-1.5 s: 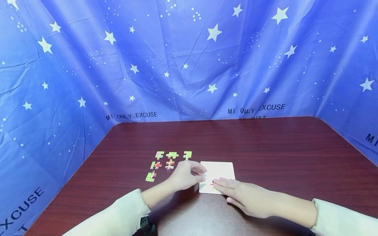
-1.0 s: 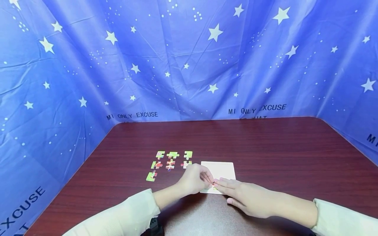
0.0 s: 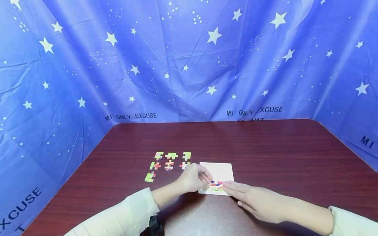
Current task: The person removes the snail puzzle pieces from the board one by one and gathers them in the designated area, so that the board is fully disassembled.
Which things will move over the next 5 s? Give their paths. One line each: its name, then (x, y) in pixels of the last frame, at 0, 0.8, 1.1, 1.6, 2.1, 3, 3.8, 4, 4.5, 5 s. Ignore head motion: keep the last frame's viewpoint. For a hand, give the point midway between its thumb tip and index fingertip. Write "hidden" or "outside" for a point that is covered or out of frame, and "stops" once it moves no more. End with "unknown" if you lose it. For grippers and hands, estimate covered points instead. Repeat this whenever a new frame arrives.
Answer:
purple, red and green puzzle piece: (217, 186) (217, 185) (216, 185) (211, 183) (199, 178) (173, 178) (168, 176) stops
left hand: (213, 187) (215, 188) (215, 187) (210, 181) (197, 176) (171, 178) (167, 176) stops

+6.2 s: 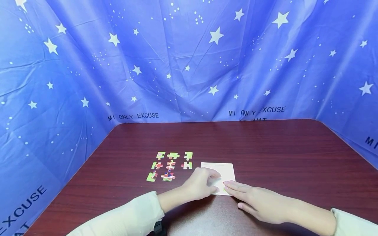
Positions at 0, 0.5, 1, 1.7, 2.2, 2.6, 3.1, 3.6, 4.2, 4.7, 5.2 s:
green and pink corner puzzle piece: (227, 186) (227, 186) (227, 186) (229, 186) (223, 185) (223, 185) (223, 185) (219, 185) (204, 185) (188, 182) (186, 178)
left hand: (222, 185) (222, 185) (222, 185) (230, 184) (224, 186) (224, 187) (223, 186) (222, 182) (206, 181) (191, 179) (189, 177)
right hand: (234, 198) (235, 199) (244, 202) unknown

